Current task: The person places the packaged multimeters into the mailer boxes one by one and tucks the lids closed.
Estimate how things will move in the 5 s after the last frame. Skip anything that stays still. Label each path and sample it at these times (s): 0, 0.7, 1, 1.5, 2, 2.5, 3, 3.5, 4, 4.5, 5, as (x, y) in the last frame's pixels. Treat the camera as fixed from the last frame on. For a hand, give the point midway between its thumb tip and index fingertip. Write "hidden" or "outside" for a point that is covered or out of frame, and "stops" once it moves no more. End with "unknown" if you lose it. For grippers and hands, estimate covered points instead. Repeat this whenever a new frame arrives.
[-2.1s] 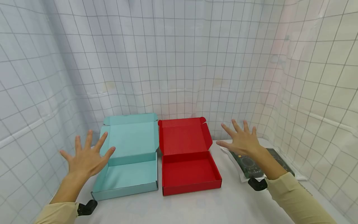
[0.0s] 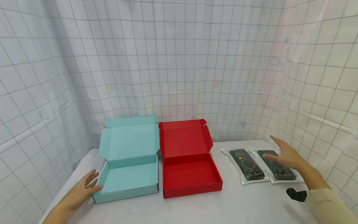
green multimeter in plastic bag: (276, 166) (276, 166) (276, 166) (276, 165) (277, 164) (277, 161) (270, 154) (256, 147) (242, 142) (226, 139) (207, 142)
right hand: (261, 145) (267, 155) (269, 159) (271, 166) (274, 166) (275, 162) (267, 155) (253, 149) (241, 144) (225, 141) (206, 145)

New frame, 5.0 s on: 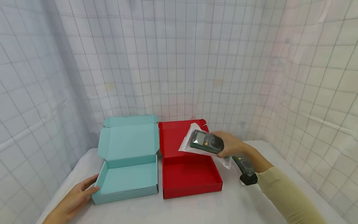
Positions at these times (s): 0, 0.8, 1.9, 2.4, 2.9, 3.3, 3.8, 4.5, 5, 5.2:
green multimeter in plastic bag: (208, 143) (179, 148) (149, 162) (140, 167) (133, 172) (129, 174) (129, 176) stops
right hand: (206, 145) (180, 150) (150, 161) (142, 163) (133, 167) (129, 170) (128, 173) (128, 176) (127, 169) (128, 165)

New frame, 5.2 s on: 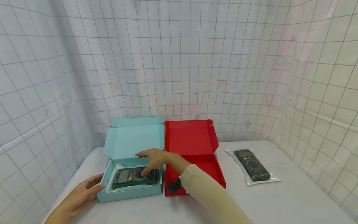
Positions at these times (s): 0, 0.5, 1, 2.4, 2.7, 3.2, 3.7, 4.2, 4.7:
light blue mailer box: (133, 162) (133, 162) (133, 162) (133, 162) (133, 162) (132, 162) (131, 163) (130, 164) (128, 170)
left hand: (99, 180) (94, 170) (94, 151) (104, 149) (103, 149) (103, 152) (102, 156) (101, 160) (98, 163)
right hand: (133, 164) (139, 154) (152, 137) (153, 136) (154, 136) (152, 138) (152, 141) (152, 146) (152, 154)

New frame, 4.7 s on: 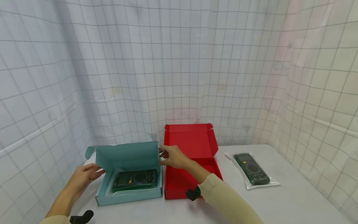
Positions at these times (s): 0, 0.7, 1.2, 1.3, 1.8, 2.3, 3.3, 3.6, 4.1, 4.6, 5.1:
light blue mailer box: (129, 172) (128, 174) (128, 177) (128, 178) (129, 179) (130, 179) (131, 179) stops
left hand: (99, 165) (93, 164) (93, 169) (92, 171) (87, 171) (89, 169) (94, 175) (94, 179) (95, 180) stops
right hand: (152, 157) (153, 156) (153, 160) (154, 161) (153, 163) (154, 163) (152, 170) (152, 172) (152, 173) (151, 175) (148, 178)

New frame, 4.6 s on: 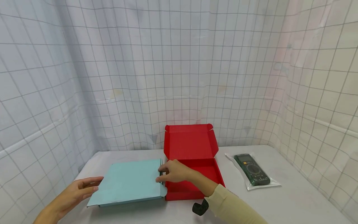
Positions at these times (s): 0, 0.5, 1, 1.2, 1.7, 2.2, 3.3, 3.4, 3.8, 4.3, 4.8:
right hand: (152, 176) (148, 179) (147, 182) (147, 183) (145, 190) stops

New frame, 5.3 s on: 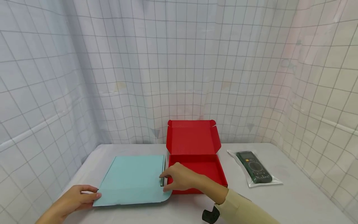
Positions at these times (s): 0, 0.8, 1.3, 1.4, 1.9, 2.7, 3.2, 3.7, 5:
left hand: (94, 193) (99, 186) (103, 189) stops
right hand: (156, 184) (165, 192) (165, 203) (164, 200) (162, 195) (161, 195) (161, 197) (158, 200) (152, 189)

